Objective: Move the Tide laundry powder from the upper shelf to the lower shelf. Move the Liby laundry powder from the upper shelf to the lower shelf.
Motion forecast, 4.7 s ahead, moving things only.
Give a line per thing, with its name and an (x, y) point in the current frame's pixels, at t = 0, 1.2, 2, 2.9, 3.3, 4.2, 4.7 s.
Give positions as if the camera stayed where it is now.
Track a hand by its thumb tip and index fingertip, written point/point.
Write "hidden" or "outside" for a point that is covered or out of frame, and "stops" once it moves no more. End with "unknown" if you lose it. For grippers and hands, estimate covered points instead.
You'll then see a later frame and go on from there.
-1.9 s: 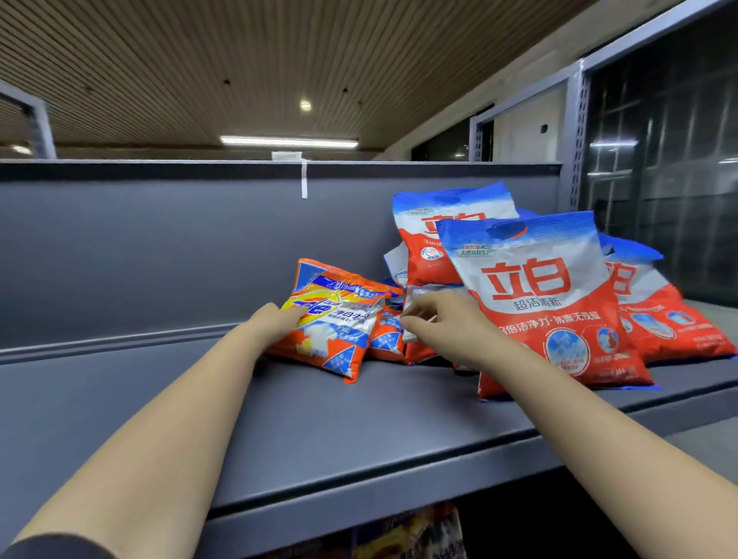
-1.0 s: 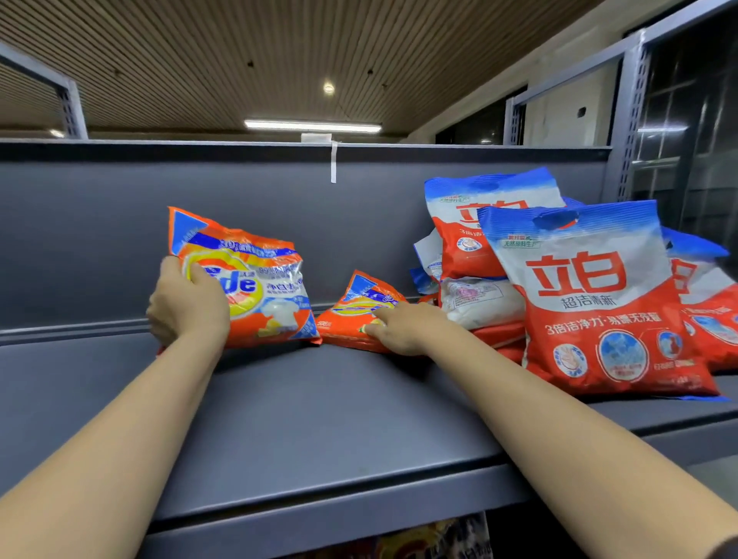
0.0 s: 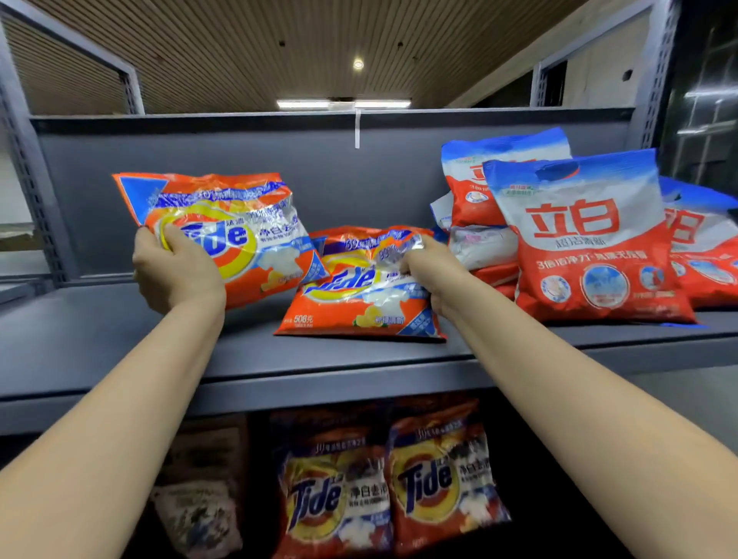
orange Tide powder bag: (221, 239) (321, 509) (320, 526) (320, 515) (314, 518) stops
orange Tide powder bag: (363, 285) (523, 517) (454, 514) (446, 506) (444, 491) stops
red, white and blue Liby bag: (586, 240) (586, 240) (586, 240) (586, 240) (586, 240) (584, 241) (564, 242)
left hand: (158, 230)/(166, 239) (255, 513)/(263, 552) (303, 533)/(254, 535) outside/(357, 505) (435, 550)/(410, 524) (597, 245)/(536, 243) (562, 248)/(538, 243)
right hand: (405, 269)/(397, 252) (576, 520)/(584, 506) (488, 494)/(504, 471) outside/(432, 516) (484, 526)/(481, 492) outside (723, 255)/(717, 258)

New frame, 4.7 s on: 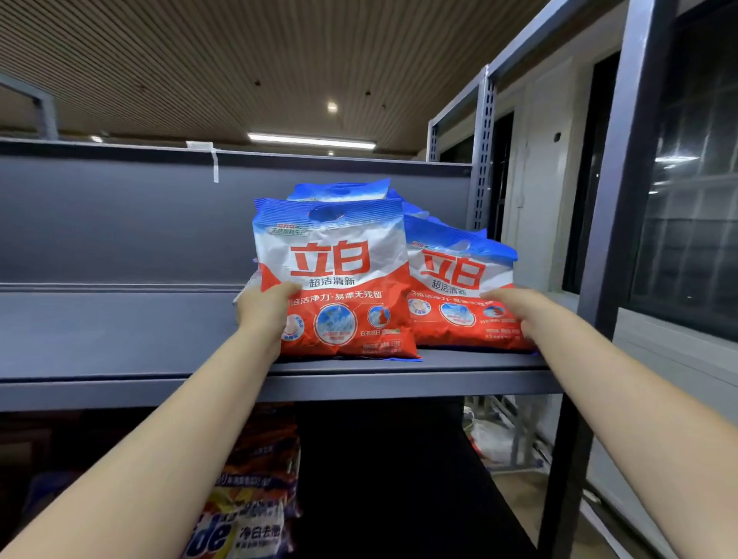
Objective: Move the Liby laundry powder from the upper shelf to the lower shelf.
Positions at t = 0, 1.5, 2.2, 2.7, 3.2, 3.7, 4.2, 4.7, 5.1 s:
red, white and blue Liby bag: (334, 279) (347, 442) (350, 435) (347, 416) (339, 406) (337, 407) (338, 407) (336, 427) (336, 427)
red, white and blue Liby bag: (459, 286) (508, 459) (474, 483) (453, 443) (433, 412) (418, 415) (416, 412) (415, 426) (415, 426)
left hand: (302, 283)/(292, 277) (272, 434)/(280, 440) (311, 428)/(315, 433) (315, 412)/(323, 410) (306, 407)/(300, 404) (354, 437)/(326, 414) (360, 459)/(374, 433) (370, 451)/(368, 444) (383, 476)/(380, 474)
right hand: (473, 300)/(481, 302) (580, 428)/(569, 433) (531, 461)/(519, 473) (501, 443)/(486, 437) (468, 408)/(460, 406) (427, 414)/(467, 400) (417, 446)/(426, 413) (414, 451)/(413, 433) (444, 486)/(451, 469)

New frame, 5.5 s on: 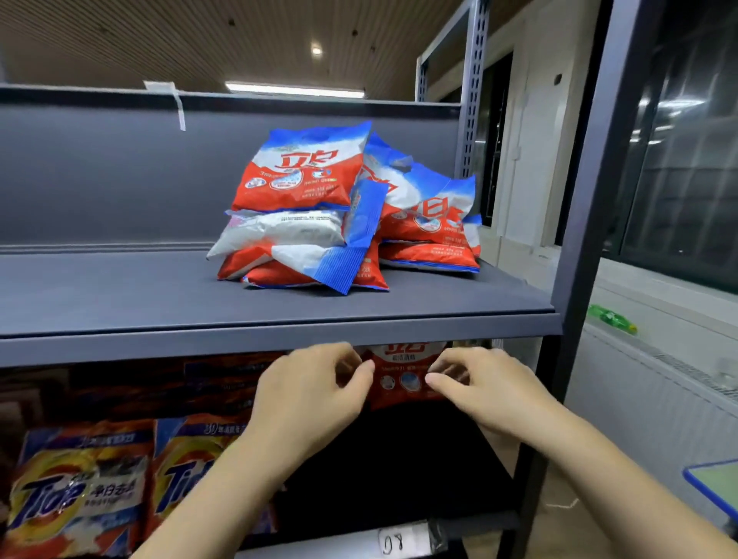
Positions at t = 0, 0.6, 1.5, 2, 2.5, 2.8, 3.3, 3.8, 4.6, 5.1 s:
red, white and blue Liby bag: (306, 171) (305, 168) (186, 127) (148, 164) (171, 142) (237, 157) (280, 172) (274, 175) (254, 194) (237, 220)
red, white and blue Liby bag: (283, 228) (283, 228) (283, 228) (289, 200) (347, 152) (392, 109) (365, 163) (362, 214) (414, 218) (476, 259)
left hand: (377, 355)/(364, 363) (262, 182)/(255, 197) (158, 126)/(164, 138) (106, 163)/(118, 170) (127, 146)/(139, 157) (192, 155)/(204, 159) (233, 169)/(247, 184) (238, 174)/(248, 193) (204, 185)/(219, 186) (197, 233)/(227, 235)
right hand: (423, 373)/(424, 374) (377, 240)/(381, 249) (353, 206)/(364, 205) (320, 207)/(334, 212) (387, 155)/(393, 158) (435, 163)/(437, 155) (346, 220)/(361, 214) (368, 232)/(426, 190) (434, 214)/(443, 225) (491, 264)/(486, 274)

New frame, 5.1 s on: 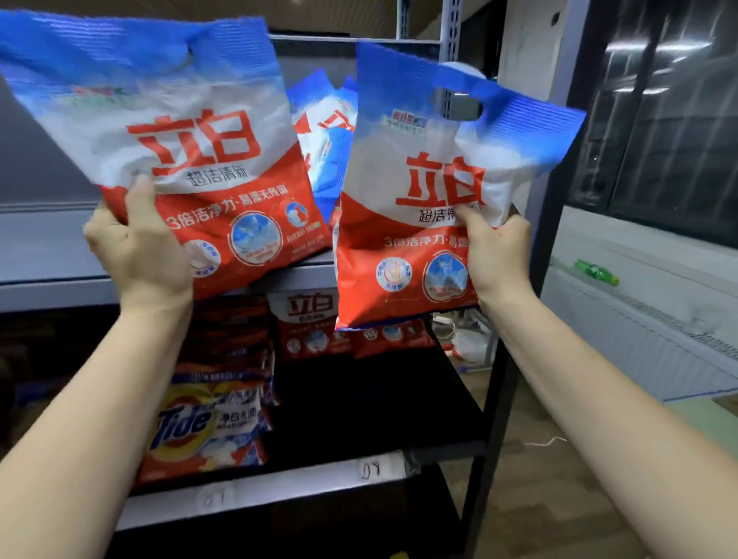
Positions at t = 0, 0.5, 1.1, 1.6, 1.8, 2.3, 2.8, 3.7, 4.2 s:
red, white and blue Liby bag: (190, 159) (279, 328) (295, 359) (317, 333) (319, 329) (318, 336) stops
red, white and blue Liby bag: (438, 196) (440, 344) (425, 330) (407, 324) (401, 324) stops
left hand: (144, 168)/(176, 170) (225, 342)/(236, 359) (256, 359)/(266, 381) (278, 322)/(283, 333) (288, 310)/(282, 316) (354, 355)/(325, 335) (360, 359)/(337, 331) (356, 339)/(347, 355) (285, 192)/(285, 205)
right hand: (453, 200)/(448, 211) (462, 336)/(464, 357) (440, 334)/(445, 328) (421, 315)/(424, 317) (416, 308)/(422, 314) (409, 324)/(429, 307) (391, 350)/(403, 318) (418, 345)/(425, 348) (410, 235)/(410, 251)

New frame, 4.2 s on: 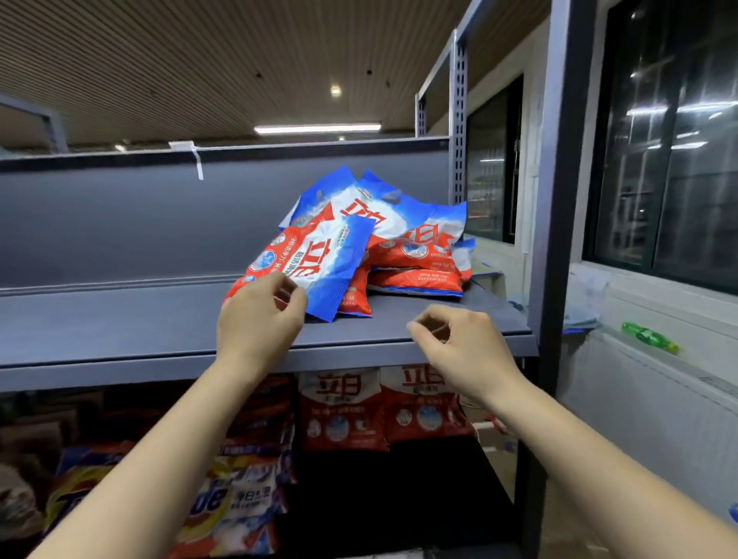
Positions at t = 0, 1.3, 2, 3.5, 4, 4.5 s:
red, white and blue Liby bag: (302, 263) (279, 285) (228, 256) (328, 435) (335, 423) (339, 415)
red, white and blue Liby bag: (375, 216) (343, 210) (369, 202) (442, 430) (429, 414) (419, 403)
left hand: (298, 285)/(298, 296) (265, 269)/(264, 274) (157, 229)/(162, 246) (268, 462)/(273, 457) unknown
right hand: (409, 323)/(411, 336) (368, 219)/(369, 231) (404, 185)/(408, 189) (482, 407)/(470, 406) unknown

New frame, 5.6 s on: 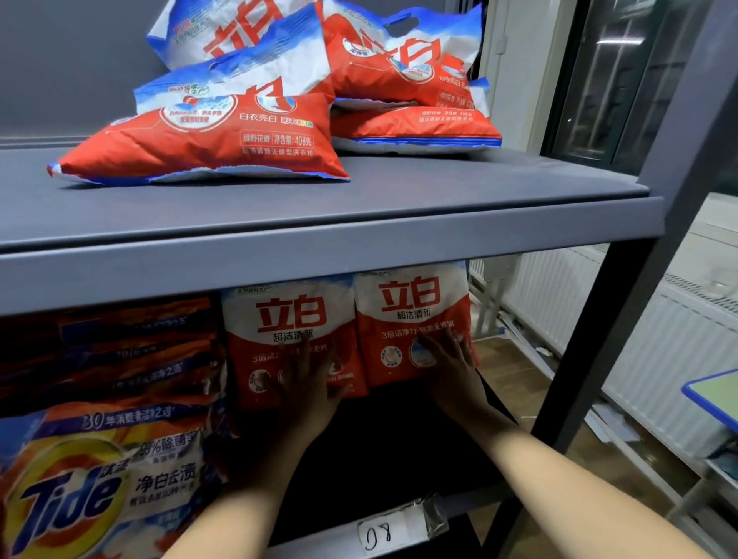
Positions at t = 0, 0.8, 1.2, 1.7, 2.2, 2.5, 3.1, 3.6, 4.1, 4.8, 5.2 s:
red, white and blue Liby bag: (225, 118) (225, 118) (225, 118) (225, 118) (243, 130) (243, 124) (196, 16) outside (113, 5) (233, 431) (282, 382)
red, white and blue Liby bag: (404, 58) (404, 58) (404, 58) (404, 58) (400, 57) (411, 49) (423, 30) outside outside (497, 362) (454, 345)
left hand: (347, 383)/(333, 339) (376, 404)/(351, 405) (410, 340)/(343, 324) (198, 34)/(176, 47) (177, 88)/(162, 127) (156, 89)/(151, 112) outside outside unknown
right hand: (412, 371)/(421, 329) (465, 393)/(466, 358) (527, 366)/(494, 302) (443, 55)/(451, 51) (427, 51)/(454, 86) (429, 60)/(439, 75) (457, 5)/(468, 28) outside outside (635, 326)/(594, 331) (529, 327)/(516, 344)

